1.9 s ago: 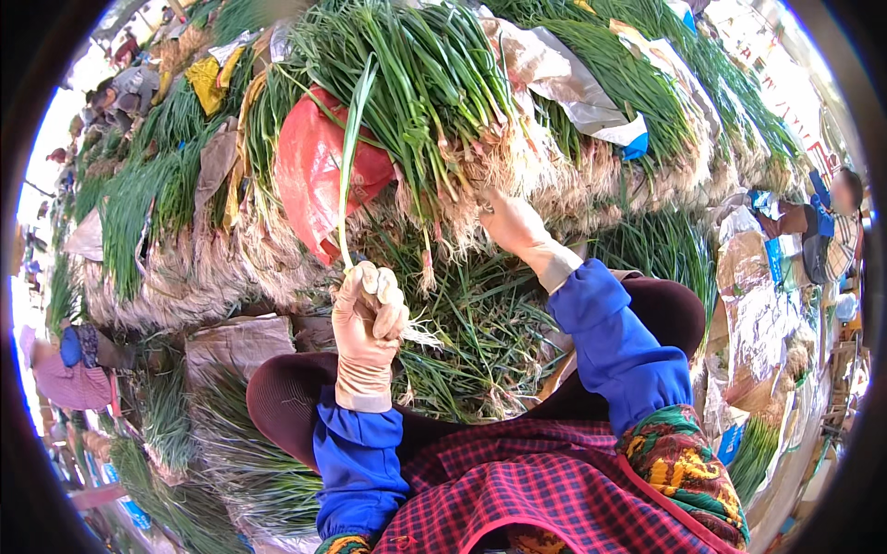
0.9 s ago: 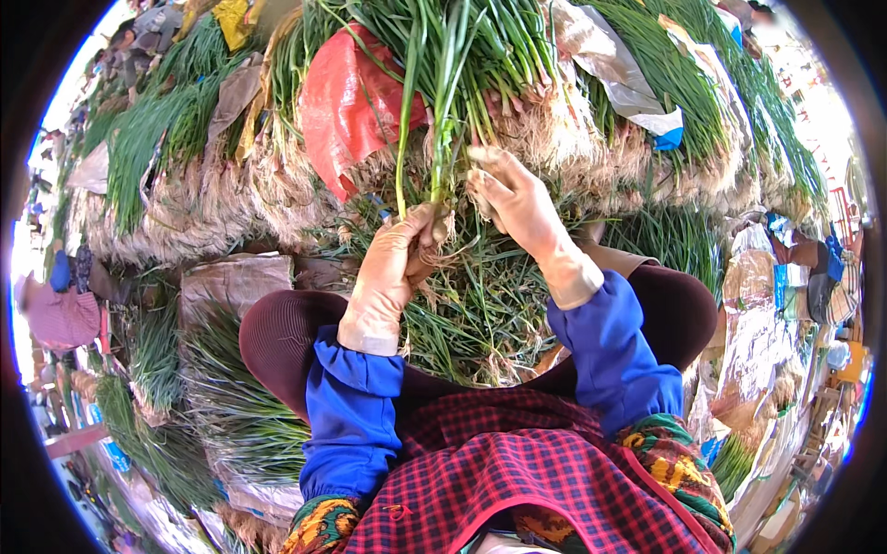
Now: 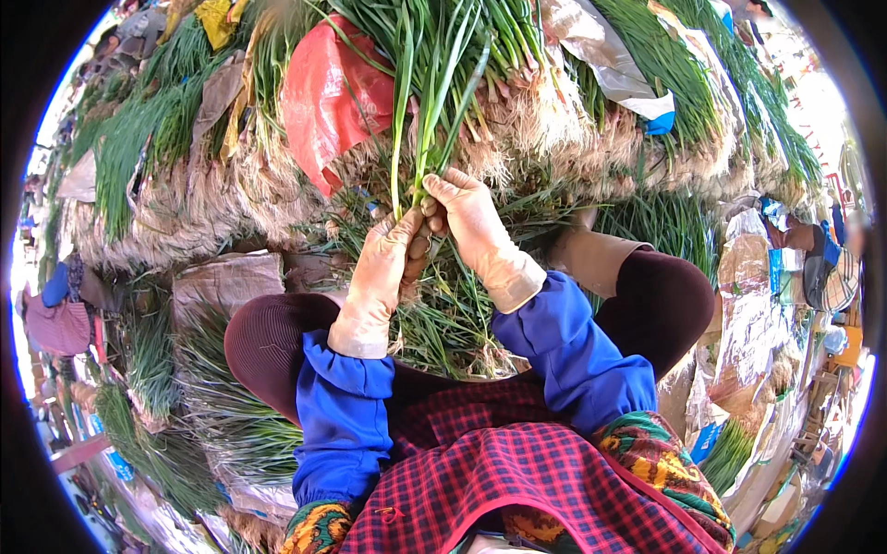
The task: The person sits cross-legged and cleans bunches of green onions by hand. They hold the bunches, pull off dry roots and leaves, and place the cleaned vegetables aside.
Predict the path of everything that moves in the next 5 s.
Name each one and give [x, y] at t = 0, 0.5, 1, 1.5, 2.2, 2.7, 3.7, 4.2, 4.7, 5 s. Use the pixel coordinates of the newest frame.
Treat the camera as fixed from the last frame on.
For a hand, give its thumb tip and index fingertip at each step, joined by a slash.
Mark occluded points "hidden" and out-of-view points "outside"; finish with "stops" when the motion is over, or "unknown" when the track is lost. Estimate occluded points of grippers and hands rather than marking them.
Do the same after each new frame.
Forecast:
bunch of green onions: [413, 138] [384, 144] [346, 140] [363, 127] [377, 145] [353, 147] [344, 135] [333, 130] [352, 139] [368, 133]
small handful of green onions: hidden hidden hidden hidden hidden [455, 92] [455, 59] [453, 47] [505, 39] [524, 52]
left hand: [413, 208]/[427, 224] [377, 209]/[399, 226] [330, 210]/[353, 229] [355, 204]/[376, 214] [409, 221]/[397, 211] [377, 214]/[379, 214] [358, 207]/[372, 213] [353, 207]/[364, 208] [370, 204]/[377, 208] [377, 204]/[381, 207]
right hand: [425, 179]/[420, 187] [465, 250]/[465, 231] [471, 284]/[478, 282] [442, 186]/[448, 182] [412, 182]/[436, 183] [474, 143]/[467, 138] [470, 98]/[469, 101] [461, 88]/[468, 84] [517, 65]/[505, 78] [505, 99]/[501, 100]

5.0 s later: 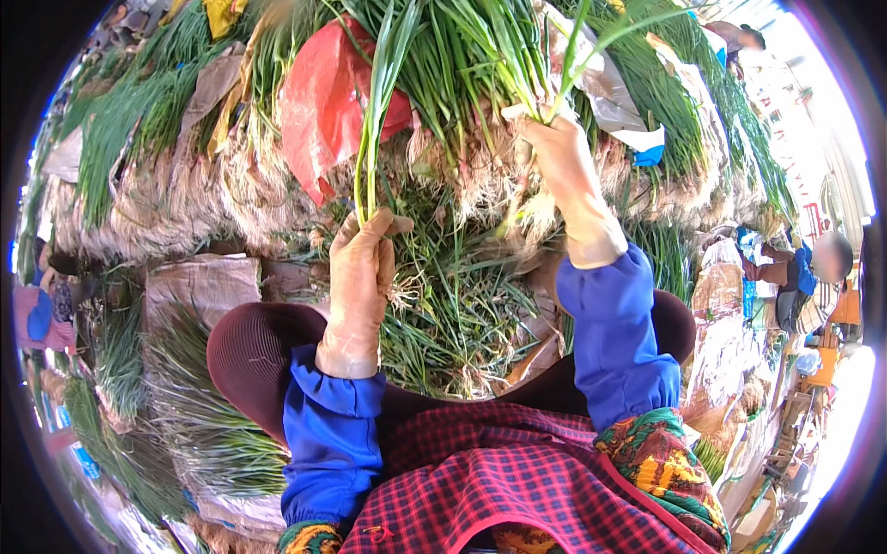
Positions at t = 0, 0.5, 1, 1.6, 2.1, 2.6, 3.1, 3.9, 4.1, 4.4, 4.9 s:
bunch of green onions: [370, 145] [394, 167] [400, 167] [402, 176] [399, 183] [406, 181] [414, 141] [367, 136] [390, 148] [396, 164] [394, 158]
small handful of green onions: [529, 80] [468, 170] [525, 160] [487, 162] [440, 173] [457, 166] [707, 237] hidden hidden hidden hidden
left hand: [372, 220]/[376, 223] [426, 233]/[423, 234] [424, 241]/[434, 241] [411, 245]/[421, 238] [410, 254]/[419, 247] [419, 267]/[422, 256] [375, 225]/[400, 222] [378, 207]/[398, 215] [404, 212]/[418, 212] [401, 219]/[420, 222] [399, 232]/[410, 243]
right hand: [506, 125]/[500, 125] [460, 223]/[457, 237] [513, 196]/[505, 201] [476, 201]/[471, 204] [449, 226]/[453, 229] [456, 217]/[451, 223] [712, 292]/[714, 285] [446, 192]/[454, 187] [436, 251]/[437, 246] [492, 193]/[476, 185] [433, 203]/[438, 209]

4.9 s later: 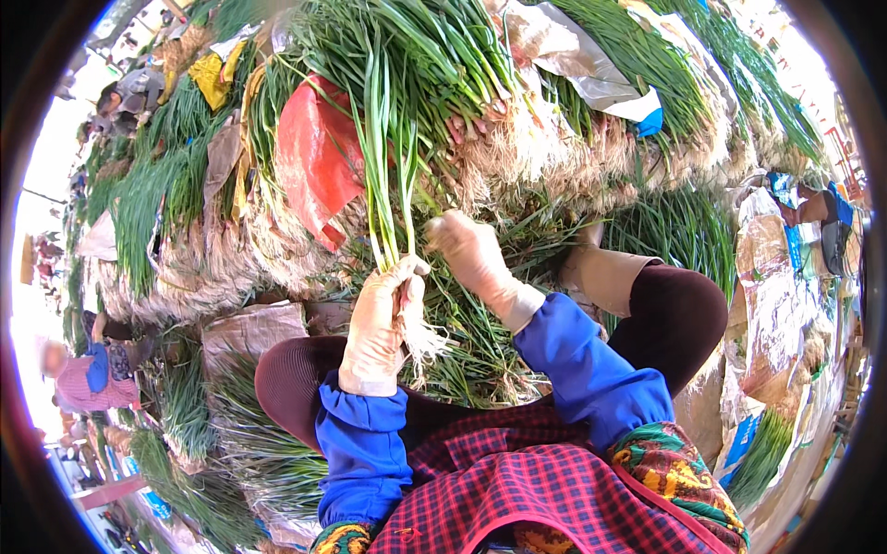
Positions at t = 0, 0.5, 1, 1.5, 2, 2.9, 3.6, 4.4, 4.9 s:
bunch of green onions: [387, 194] [366, 166] [364, 176] [386, 160] [390, 185] [366, 180] [404, 186] [394, 200] [383, 209]
left hand: [406, 260]/[418, 268] [386, 239]/[401, 239] [385, 249]/[401, 255] [415, 240]/[414, 251] [423, 235]/[441, 234] [379, 237]/[409, 223] [438, 233]/[435, 230] [428, 247]/[437, 241] [403, 255]/[413, 240]
right hand: [437, 225]/[445, 230] [505, 121]/[511, 121] [519, 113]/[526, 115] [516, 115]/[520, 113] [458, 233]/[462, 221] [504, 143]/[516, 146] [451, 276]/[466, 268] [468, 200]/[461, 216] [422, 208]/[413, 218]

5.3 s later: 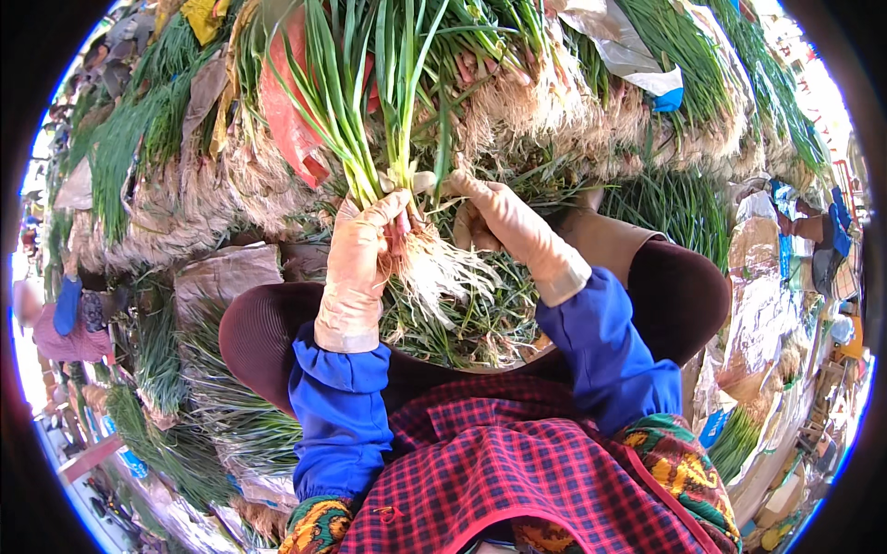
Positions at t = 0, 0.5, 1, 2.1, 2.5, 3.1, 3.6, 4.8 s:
bunch of green onions: [374, 152] [332, 94] [350, 114] [378, 139] [371, 142] [377, 146] [361, 149] [335, 151]
left hand: [397, 191]/[404, 182] [338, 156]/[355, 140] [380, 163]/[390, 168] [399, 196]/[408, 196] [379, 200]/[387, 204] [397, 214]/[408, 201] [388, 198]/[400, 209] [381, 194]/[380, 199]
right hand: [449, 181]/[440, 196] [483, 255]/[491, 243] [495, 141]/[502, 120] [422, 182]/[432, 176] [435, 184]/[438, 151] [457, 191]/[464, 190] [448, 248]/[448, 240] [446, 202]/[441, 217]

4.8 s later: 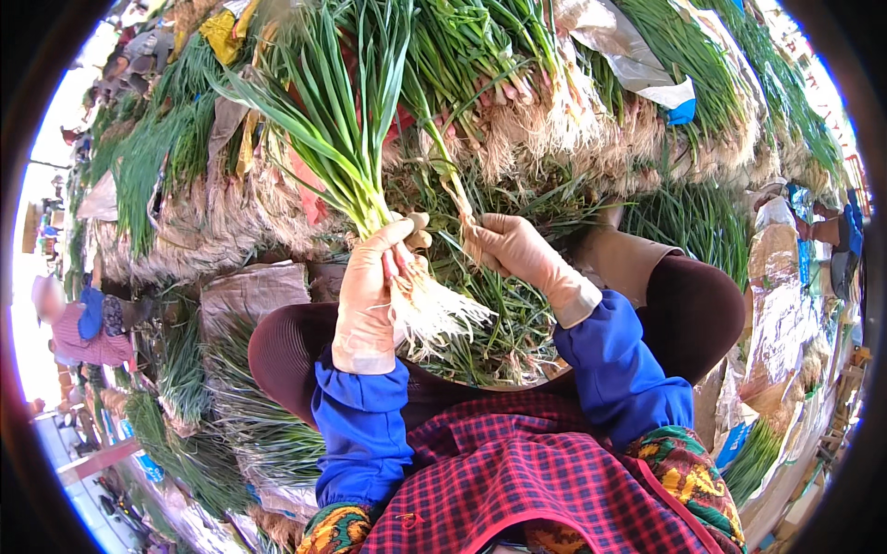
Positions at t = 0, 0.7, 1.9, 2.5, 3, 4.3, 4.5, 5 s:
bunch of green onions: [360, 180] [370, 208] [370, 191] [355, 163] [409, 107] [417, 113] [431, 131] [385, 96]
left hand: [405, 221]/[405, 226] [410, 236]/[425, 242] [401, 246]/[417, 226] [383, 215]/[393, 214] [449, 173]/[455, 169] [446, 155]/[462, 158] [459, 163]/[457, 171] [372, 136]/[399, 123]
right hand: [466, 228]/[462, 242] [452, 206]/[443, 197] [469, 212]/[469, 206] [469, 157]/[473, 155] [528, 141]/[531, 138] [543, 147]/[551, 143] [503, 215]/[494, 190] [510, 157]/[517, 159]

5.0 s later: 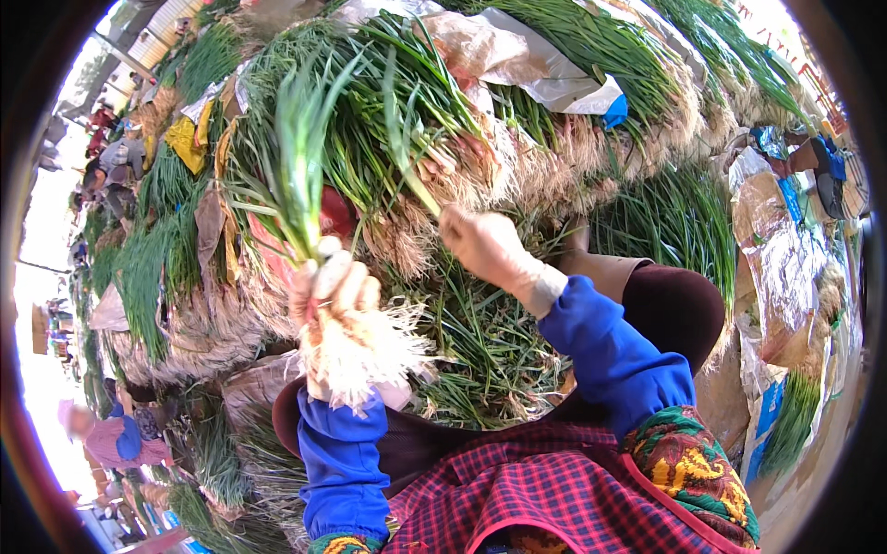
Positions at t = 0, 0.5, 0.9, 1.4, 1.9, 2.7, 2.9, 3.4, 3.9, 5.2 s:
bunch of green onions: [305, 229] [280, 235] [304, 233] [278, 241] [288, 230] [290, 241] [297, 216] [342, 202] [357, 236] [214, 260]
thin green onion stalk: [407, 166] [403, 139] [409, 136] [462, 347] hidden hidden hidden hidden hidden hidden
few slender green onions: hidden hidden hidden [398, 151] [407, 144] [564, 237] [718, 230] [696, 219] hidden hidden
left hand: [304, 266]/[324, 247] [290, 278]/[302, 276] [321, 264]/[337, 263] [280, 273]/[295, 274] [295, 270]/[312, 265] [288, 273]/[303, 278] [279, 271]/[296, 273] [361, 242]/[362, 259] [379, 262]/[395, 256] [210, 330]/[215, 324]
right hand: [447, 227]/[454, 226] [457, 170]/[461, 172] [466, 147]/[470, 148] [506, 318]/[508, 315] [435, 202]/[435, 199] [646, 247]/[636, 222] [743, 271]/[742, 261] [498, 158]/[504, 165] [459, 270]/[458, 265] [468, 90]/[462, 84]

